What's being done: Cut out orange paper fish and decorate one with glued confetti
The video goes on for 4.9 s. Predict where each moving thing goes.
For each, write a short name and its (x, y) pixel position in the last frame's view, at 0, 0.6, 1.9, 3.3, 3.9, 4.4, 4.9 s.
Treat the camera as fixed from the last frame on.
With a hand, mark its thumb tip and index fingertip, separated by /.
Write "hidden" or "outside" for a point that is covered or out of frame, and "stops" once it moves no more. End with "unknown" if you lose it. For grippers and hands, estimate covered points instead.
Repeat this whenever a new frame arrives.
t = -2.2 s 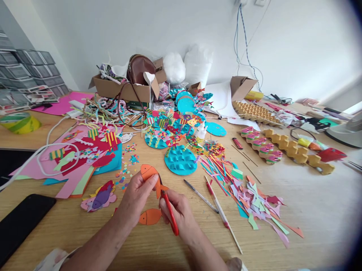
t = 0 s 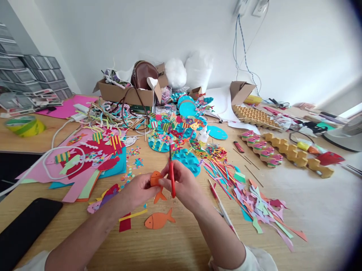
red-handled scissors: (171, 173) (173, 172) (177, 209) (171, 206) (171, 200) (171, 202) (169, 203)
orange paper fish: (157, 182) (152, 175) (163, 225) (153, 211) (138, 205) (101, 195) (104, 202)
orange paper fish: (159, 220) (159, 220) hidden (151, 216) (136, 210) hidden hidden
left hand: (162, 185)/(157, 186) (145, 176)/(142, 181) (151, 222)/(157, 216) (144, 210)/(155, 201) (129, 205)/(138, 201) (98, 197)/(101, 189) (99, 200)/(104, 194)
right hand: (159, 180)/(165, 175) (161, 177)/(166, 173) (181, 216)/(177, 213) (165, 218)/(167, 211) (165, 207)/(166, 203) (166, 203)/(166, 204) (166, 204)/(168, 207)

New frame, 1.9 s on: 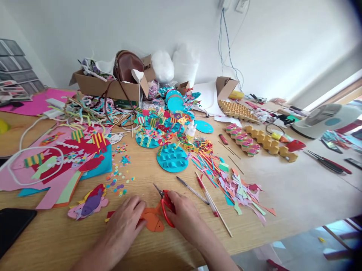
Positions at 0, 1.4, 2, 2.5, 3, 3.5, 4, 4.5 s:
red-handled scissors: (165, 202) (159, 200) (159, 195) (159, 196) (157, 197) (155, 198) stops
orange paper fish: (152, 219) (140, 207) (124, 203) (82, 198) (87, 204) (86, 208) stops
orange paper fish: hidden (139, 213) (122, 208) hidden hidden hidden hidden hidden
left hand: (140, 218)/(146, 211) (132, 208)/(143, 197) (115, 204)/(125, 199) (79, 199)/(83, 191) (80, 202)/(87, 196) (98, 154)/(107, 145) (99, 130)/(98, 128) (102, 132)/(101, 129)
right hand: (169, 209)/(166, 206) (152, 212)/(155, 205) (153, 201)/(153, 198) (154, 197)/(154, 198) (154, 199)/(156, 202) (153, 198)/(155, 204) (152, 200)/(153, 204) (152, 200)/(152, 204)

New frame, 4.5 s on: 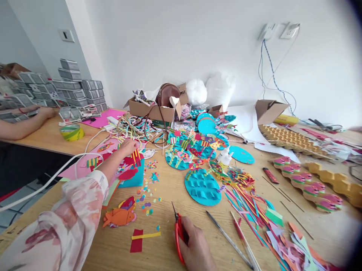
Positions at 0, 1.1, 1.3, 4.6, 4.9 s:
red-handled scissors: (178, 230) (177, 232) (177, 232) hidden (207, 265)
pale green paper fish with long red and yellow strips: (136, 157) (134, 141) (136, 141) (188, 235) (190, 228)
left hand: (139, 146)/(139, 143) (132, 135)/(133, 132) (134, 138)/(135, 133) (188, 231)/(193, 215) (181, 210)/(185, 209)

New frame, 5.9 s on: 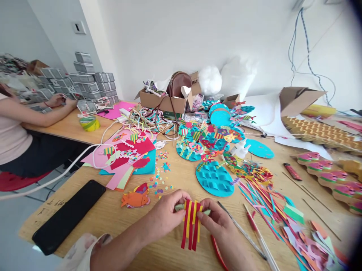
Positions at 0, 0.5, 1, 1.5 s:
pale green paper fish with long red and yellow strips: (192, 218) (187, 225) (174, 192) (182, 174)
left hand: (186, 213)/(193, 207) (180, 221)/(192, 213) (167, 188)/(175, 176) (175, 170)/(182, 162)
right hand: (196, 210)/(199, 215) (192, 216)/(196, 221) (198, 215)/(200, 214) (208, 216)/(209, 221)

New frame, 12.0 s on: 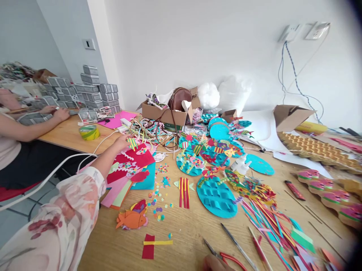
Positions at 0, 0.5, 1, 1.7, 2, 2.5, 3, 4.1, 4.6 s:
red-handled scissors: (223, 257) (223, 257) (225, 262) outside outside outside outside outside outside
orange paper fish: (132, 220) (132, 220) (132, 220) (131, 217) (131, 215) (125, 214) (129, 216) (129, 206) (168, 219)

